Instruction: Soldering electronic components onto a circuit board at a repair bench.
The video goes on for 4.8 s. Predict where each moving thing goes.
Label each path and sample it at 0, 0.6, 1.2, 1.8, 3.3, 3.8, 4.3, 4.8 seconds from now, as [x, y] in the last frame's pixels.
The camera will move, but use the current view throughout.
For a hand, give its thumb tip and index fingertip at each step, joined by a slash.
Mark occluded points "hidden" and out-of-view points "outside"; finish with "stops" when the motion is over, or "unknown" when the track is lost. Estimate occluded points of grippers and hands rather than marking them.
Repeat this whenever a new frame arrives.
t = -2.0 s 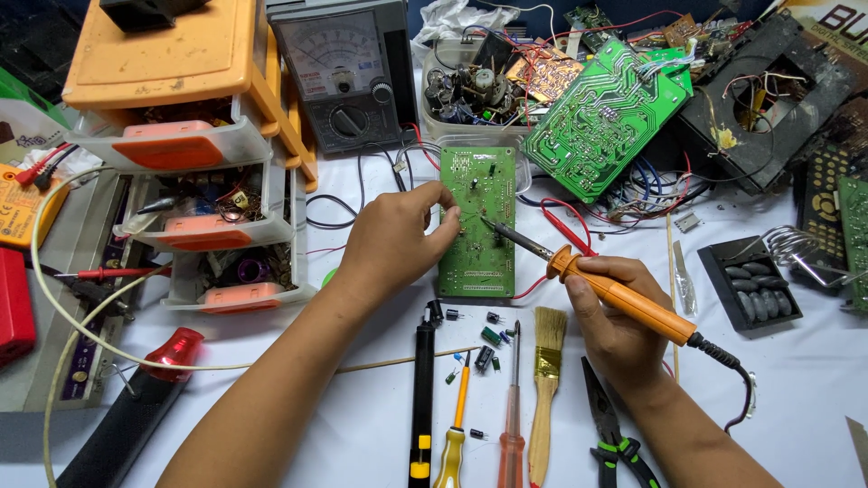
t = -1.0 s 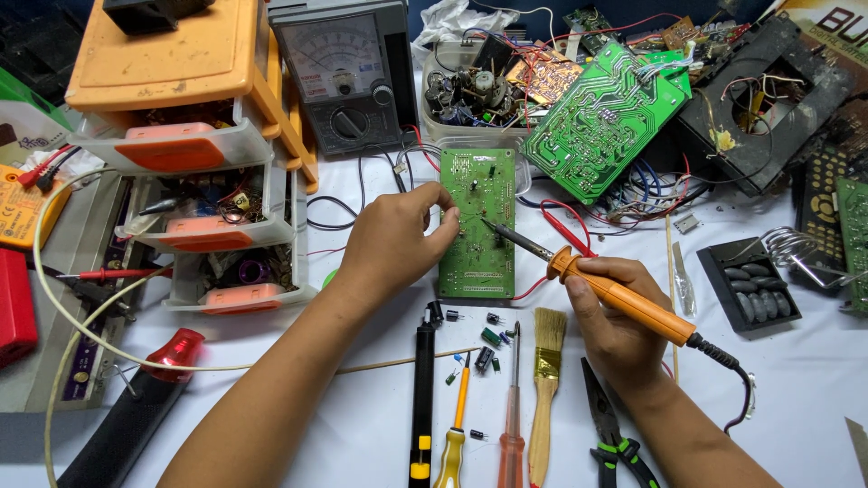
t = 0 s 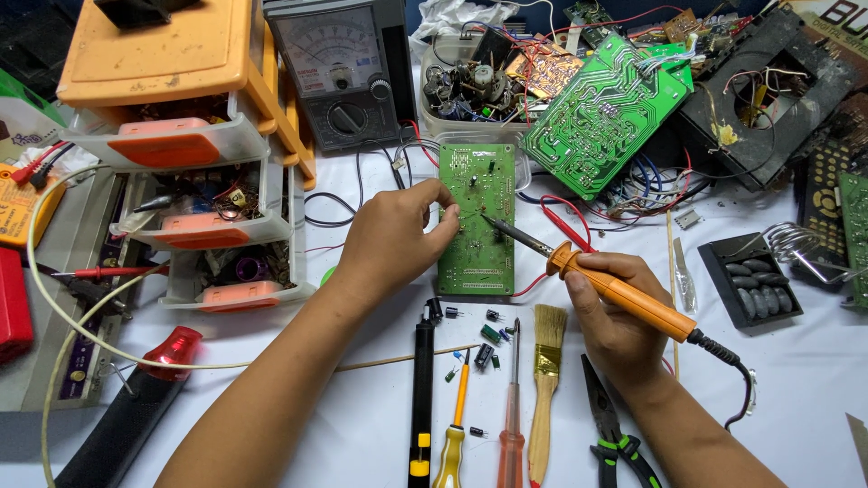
orange soldering iron: [593, 278] [596, 278] [612, 278] outside outside outside outside outside
left hand: [447, 210]/[447, 210] [445, 210]/[447, 210] [443, 206]/[445, 206] [420, 187]/[425, 192] [380, 172]/[389, 177] stops
right hand: [587, 270]/[591, 259] [590, 269]/[596, 260] [601, 273]/[604, 263] outside outside outside outside outside

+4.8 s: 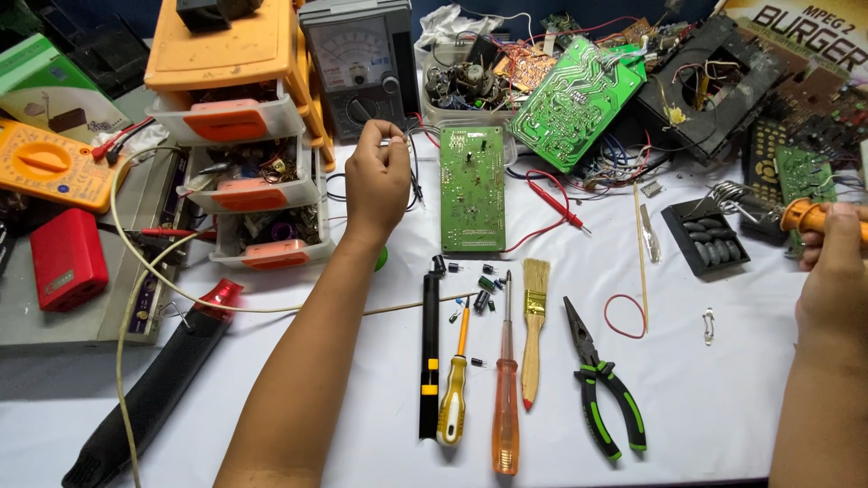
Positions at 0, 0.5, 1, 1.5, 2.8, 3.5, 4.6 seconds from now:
green spool of solder wire: [381, 256] [381, 256] [381, 256] [367, 253] [478, 363] [481, 358] [485, 323]
left hand: [395, 144]/[402, 149] [394, 142]/[401, 148] [390, 140]/[402, 128] [382, 266]/[374, 203] [479, 374]/[475, 340] [477, 378]/[474, 346] [476, 342]/[483, 303]
right hand: [844, 209]/[827, 209] [823, 231]/[839, 213] [714, 328]/[706, 313] [660, 341]/[661, 316] [497, 388]/[493, 334] [496, 376]/[492, 319] [493, 348]/[491, 283]

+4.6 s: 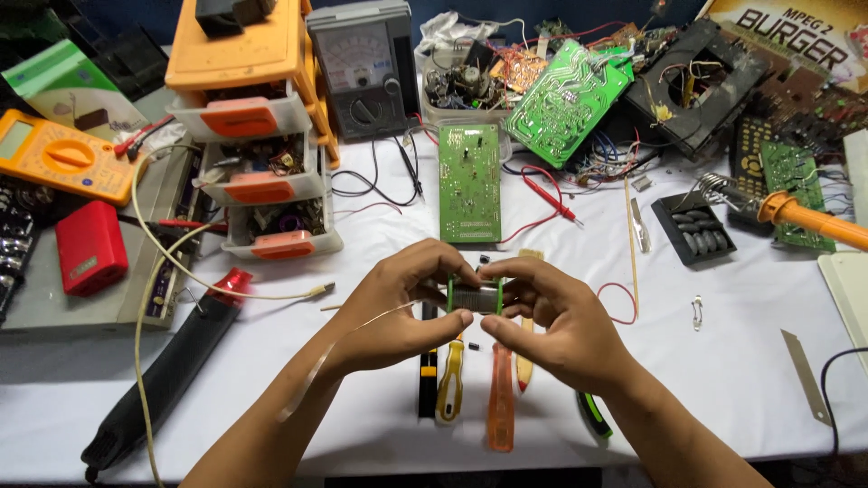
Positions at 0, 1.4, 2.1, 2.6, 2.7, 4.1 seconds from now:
green spool of solder wire: [475, 296] [460, 286] [467, 285] [462, 281] [461, 285] [371, 253]
left hand: [468, 317]/[475, 283] [459, 299]/[454, 270] [468, 307]/[460, 278] [464, 302]/[457, 271] [465, 302]/[457, 272] [399, 260]/[408, 232]
right hand: [484, 325]/[482, 264] [474, 311]/[463, 267] [482, 303]/[475, 261] [481, 302]/[474, 251] [482, 307]/[473, 258] [539, 229]/[534, 221]

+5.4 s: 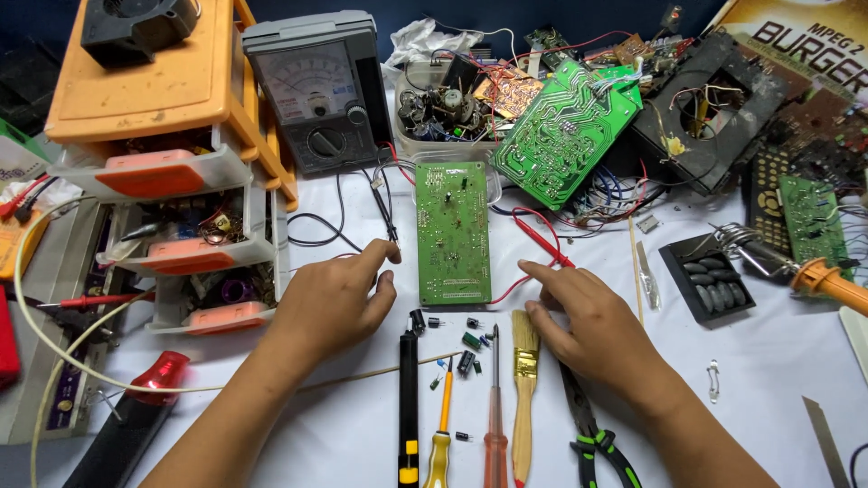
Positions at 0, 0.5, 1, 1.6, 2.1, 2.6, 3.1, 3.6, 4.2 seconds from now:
red multimeter test probe: [545, 245] [546, 260] stops
left hand: [387, 275]/[392, 259] [386, 280]/[390, 270] [387, 285]/[388, 274] [389, 288]/[391, 274] [390, 291]/[391, 278] [393, 294]/[392, 273] [400, 303]/[407, 282] [391, 296]/[413, 240] [389, 293]/[417, 242]
right hand: [529, 302]/[523, 267] [520, 310]/[527, 305] [541, 296]/[540, 299] [553, 321]/[540, 304] [520, 336]/[513, 328] [527, 330]/[521, 330] stops

